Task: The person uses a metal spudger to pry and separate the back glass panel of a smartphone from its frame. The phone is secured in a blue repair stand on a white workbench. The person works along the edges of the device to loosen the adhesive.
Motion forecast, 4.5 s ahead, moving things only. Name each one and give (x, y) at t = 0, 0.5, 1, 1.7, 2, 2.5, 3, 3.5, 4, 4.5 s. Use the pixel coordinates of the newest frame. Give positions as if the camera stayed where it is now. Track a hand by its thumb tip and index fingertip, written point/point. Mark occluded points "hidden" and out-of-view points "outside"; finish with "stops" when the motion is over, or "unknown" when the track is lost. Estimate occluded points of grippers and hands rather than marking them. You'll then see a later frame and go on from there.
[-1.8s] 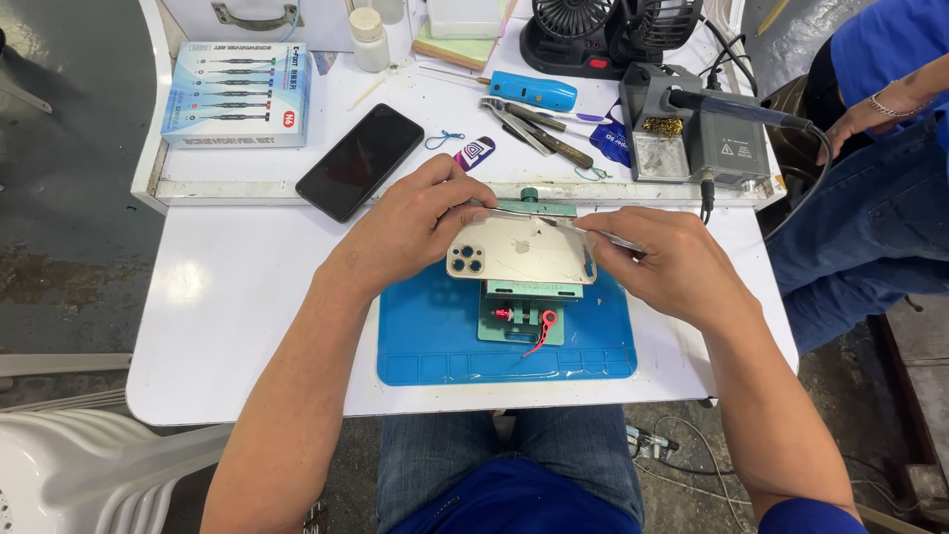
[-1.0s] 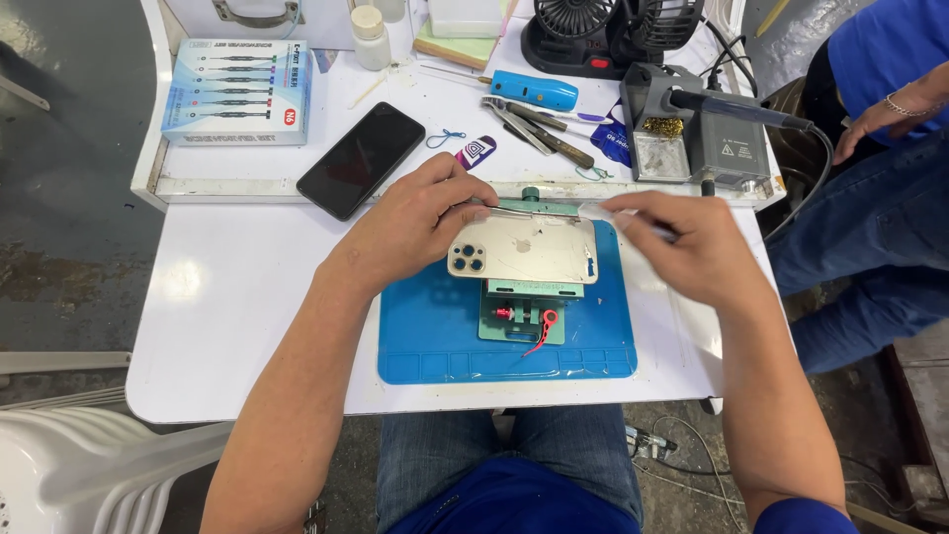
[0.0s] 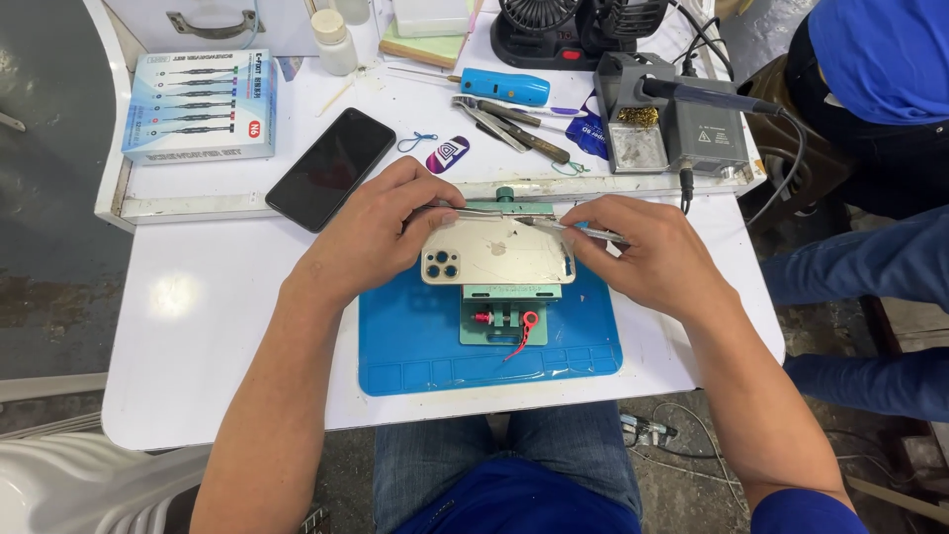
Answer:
right hand: (569, 232)/(557, 216) (576, 224)/(559, 217) (573, 218)/(555, 211) (573, 225)/(554, 216) (577, 218)/(559, 209) (578, 213)/(563, 213) (568, 212)/(564, 207) (573, 201)/(566, 209) (570, 210)/(563, 207) (570, 211)/(565, 209)

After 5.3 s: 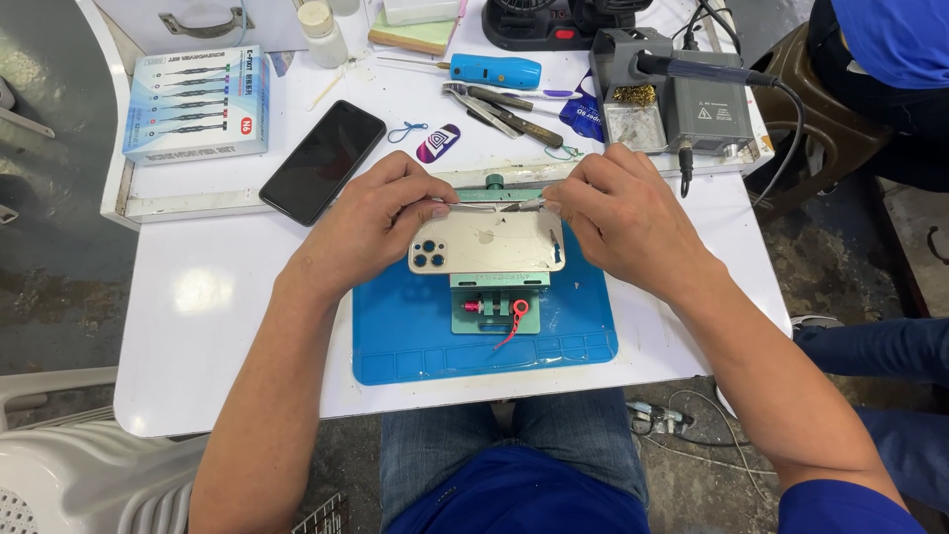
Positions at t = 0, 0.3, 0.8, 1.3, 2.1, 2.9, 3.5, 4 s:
right hand: (563, 196)/(559, 208) (561, 194)/(558, 208) (562, 193)/(554, 206) (557, 196)/(550, 207) (553, 195)/(551, 197) (549, 198)/(549, 204) stops

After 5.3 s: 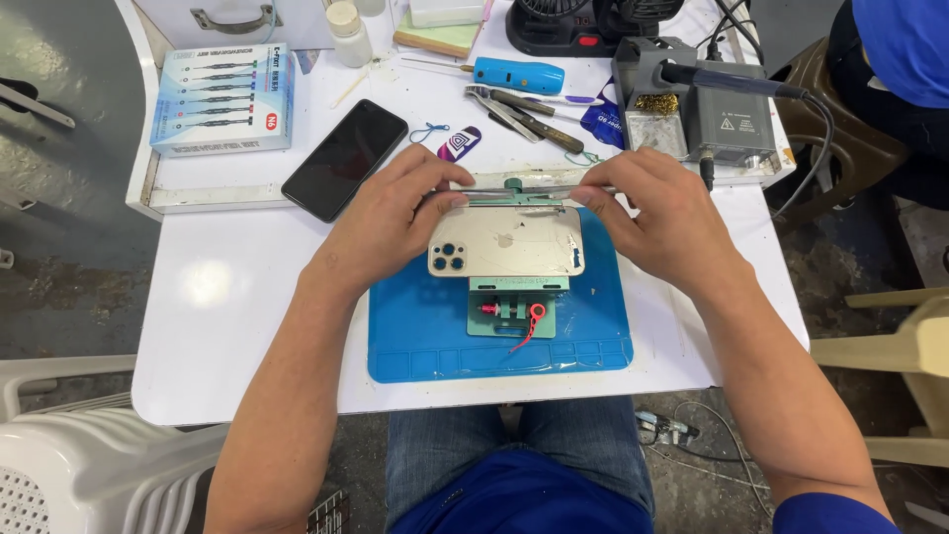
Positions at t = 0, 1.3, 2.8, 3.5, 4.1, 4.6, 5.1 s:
gold smartphone with cracked back: (506, 242) (507, 243) (527, 235) (534, 241) (543, 224) (536, 225) (521, 213)
green phone clamp stand: (513, 285) (515, 287) (502, 268) (504, 270) (509, 196) (506, 193) (489, 241)
metal blade spudger: (574, 208) (594, 207) (624, 264) (627, 214) (615, 199) (612, 201) (624, 186)
metal tweezers: (512, 191) (562, 191) (528, 137) stops
left hand: (461, 192)/(471, 181) (484, 310)/(477, 193) (521, 330)/(501, 155) (515, 335)/(503, 186) (488, 256)/(536, 241) (491, 264)/(524, 223) (508, 292)/(456, 105)
right hand: (581, 185)/(578, 188) (575, 193)/(570, 193) (626, 271)/(634, 272) (604, 220)/(587, 233) (590, 202)/(578, 193) (588, 204)/(578, 197) (594, 191)/(584, 216)

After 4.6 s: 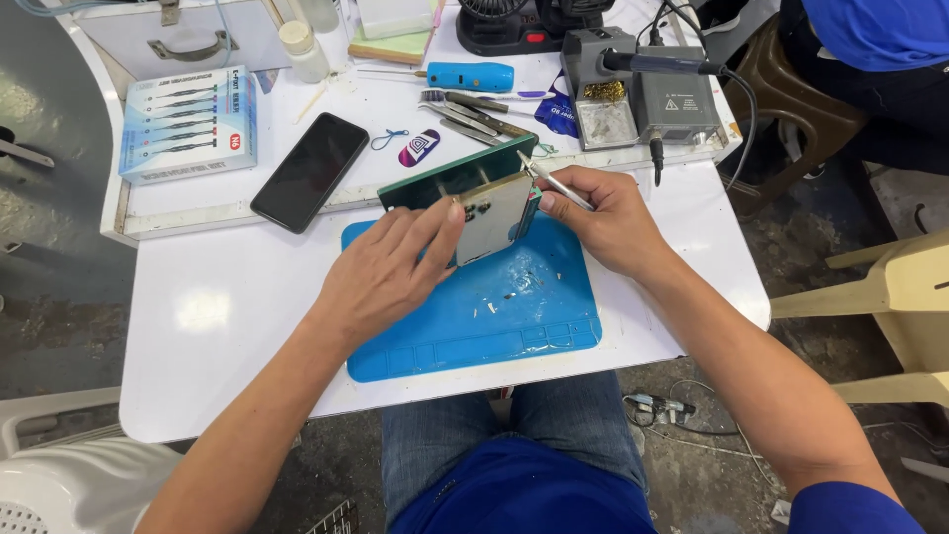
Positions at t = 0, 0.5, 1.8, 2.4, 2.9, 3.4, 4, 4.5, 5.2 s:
gold smartphone with cracked back: (492, 217) (472, 205) (472, 218) stops
green phone clamp stand: (461, 188) (445, 235) (448, 250) stops
metal blade spudger: (562, 187) (566, 171) (535, 246) (542, 235) (553, 217) (546, 227) (540, 226) stops
left hand: (453, 257)/(474, 214) (463, 280)/(397, 109) (478, 296)/(416, 161) (479, 293)/(424, 155) (481, 295)/(449, 171) (478, 292)/(470, 219) stops
right hand: (539, 191)/(530, 186) (538, 178)/(534, 203) (547, 264)/(533, 242) (550, 236)/(539, 222) (557, 223)/(535, 215) (552, 236)/(538, 224) (554, 241)/(537, 224) stops

